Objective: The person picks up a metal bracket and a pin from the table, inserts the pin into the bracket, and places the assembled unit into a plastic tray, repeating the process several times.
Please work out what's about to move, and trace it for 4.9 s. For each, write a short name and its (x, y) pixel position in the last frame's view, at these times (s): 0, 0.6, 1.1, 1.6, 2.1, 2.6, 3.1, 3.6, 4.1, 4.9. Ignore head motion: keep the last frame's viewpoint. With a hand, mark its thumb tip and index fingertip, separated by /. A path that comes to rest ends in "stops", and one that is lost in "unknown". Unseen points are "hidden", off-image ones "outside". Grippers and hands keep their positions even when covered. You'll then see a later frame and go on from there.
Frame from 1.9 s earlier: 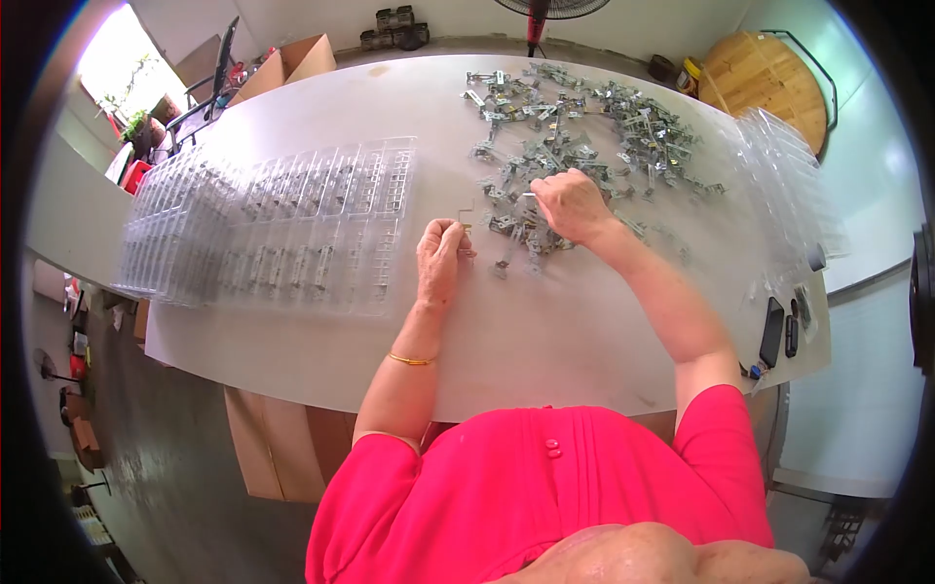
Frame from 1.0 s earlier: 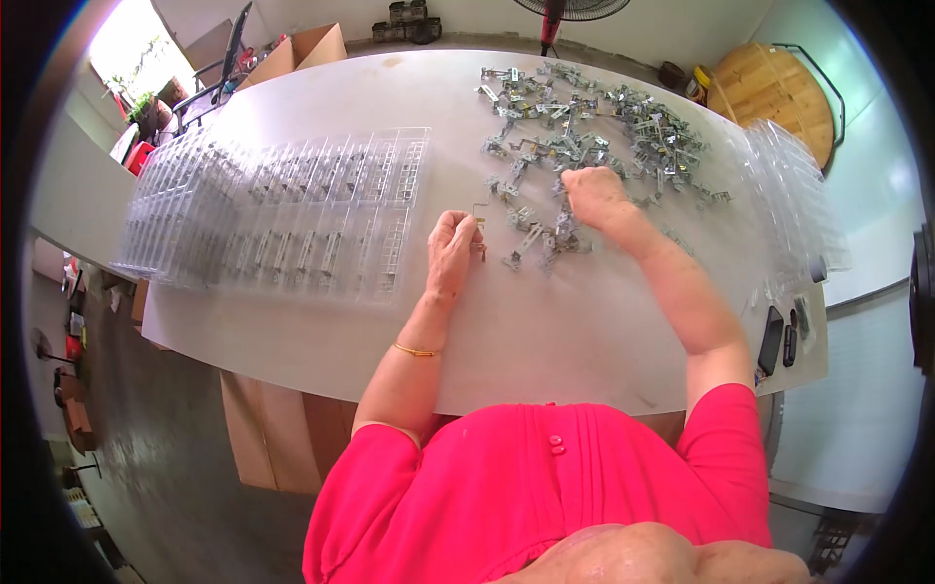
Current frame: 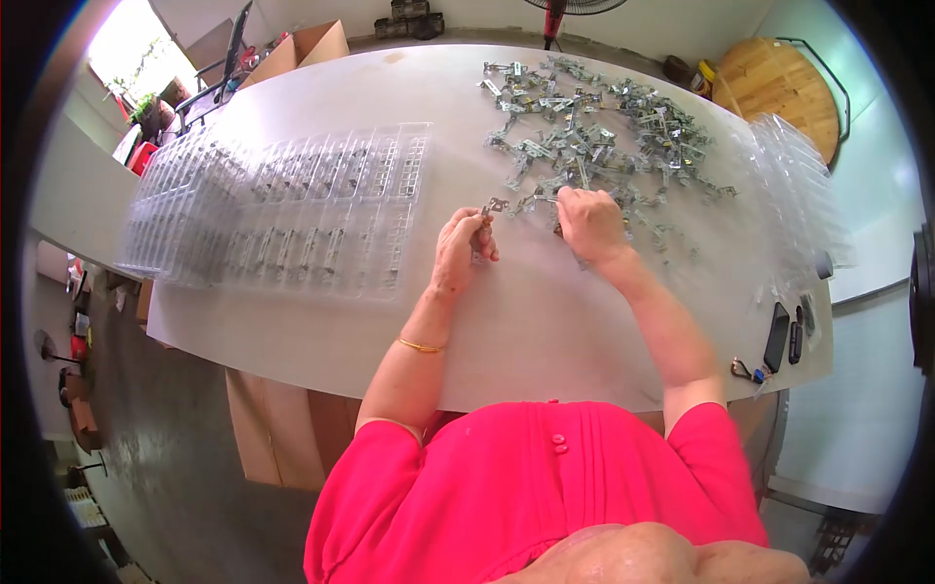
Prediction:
metal bracket: (488, 213) (506, 224) (517, 234) (526, 248) (513, 228) (519, 237) (531, 244) (533, 245) (516, 251) (517, 229)
thin metal pin: hidden (528, 225) (533, 234) (537, 237) (538, 234) (536, 237) (534, 234) (555, 230) (539, 238) (546, 229)
left hand: (477, 215)/(489, 218) (502, 222)/(508, 231) (513, 235)/(510, 237) (527, 252)/(524, 248) (505, 225)/(512, 235) (510, 234)/(510, 240) (521, 244)/(517, 245) (529, 247)/(526, 253) (506, 223)/(530, 240) (511, 232)/(526, 219)
right hand: (559, 210)/(563, 209) (536, 234)/(539, 234) (539, 244)/(541, 235) (545, 240)/(544, 238) (544, 243)/(546, 245) (542, 245)/(545, 248) (546, 245)/(535, 240) (554, 239)/(551, 240) (545, 248)/(545, 246) (553, 234)/(544, 235)

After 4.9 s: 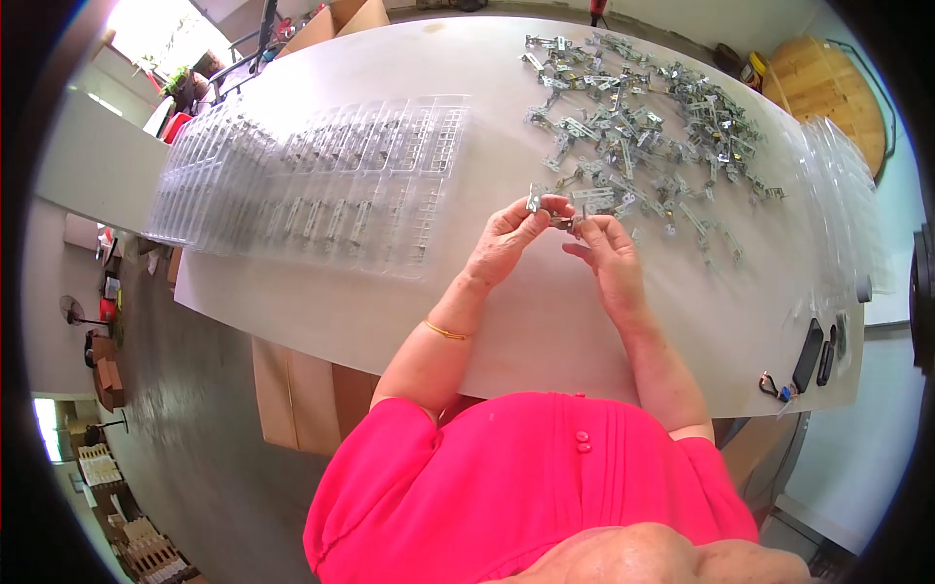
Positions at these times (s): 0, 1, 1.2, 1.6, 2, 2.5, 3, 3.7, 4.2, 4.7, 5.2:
metal bracket: (552, 213) (553, 225) (558, 228) (565, 235) (542, 219) (551, 223) (567, 238) (565, 235) (576, 237) (566, 215) (563, 222)
left hand: (546, 216)/(563, 203) (556, 227)/(550, 245) (562, 232)/(546, 247) (567, 239)/(551, 254) (539, 209)/(543, 238) (546, 214)/(542, 243) (556, 233)/(547, 257) (569, 241)/(544, 249) (565, 248)/(570, 237) (561, 235)/(569, 212) (560, 237)/(565, 207)
right hand: (590, 221)/(581, 222) (579, 231)/(581, 224) (573, 235)/(573, 225) (579, 230)/(579, 227) (577, 230)/(575, 230) (576, 230)/(574, 231) (586, 227)/(571, 230) (582, 227)/(575, 226) (597, 219)/(591, 221) (589, 227)/(591, 224) (583, 233)/(586, 232)

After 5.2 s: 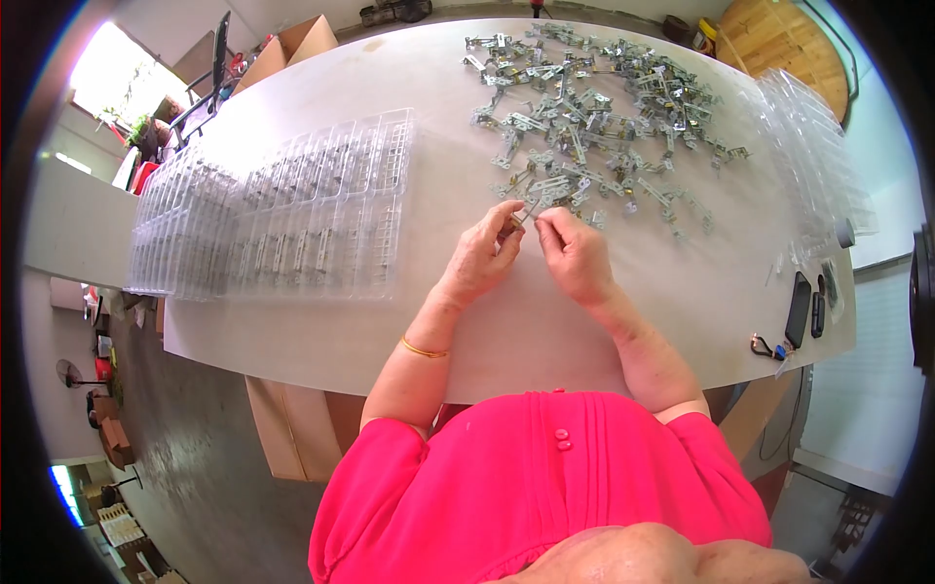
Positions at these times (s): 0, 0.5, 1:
metal bracket: (519, 218) (478, 193) (463, 202)
thin metal pin: (533, 218) (525, 219) (512, 234)
left hand: (517, 234)/(518, 202) (484, 209)/(477, 194) (465, 209)/(456, 209)
right hand: (539, 225)/(542, 225) (533, 228)/(536, 229) (520, 242)/(521, 240)

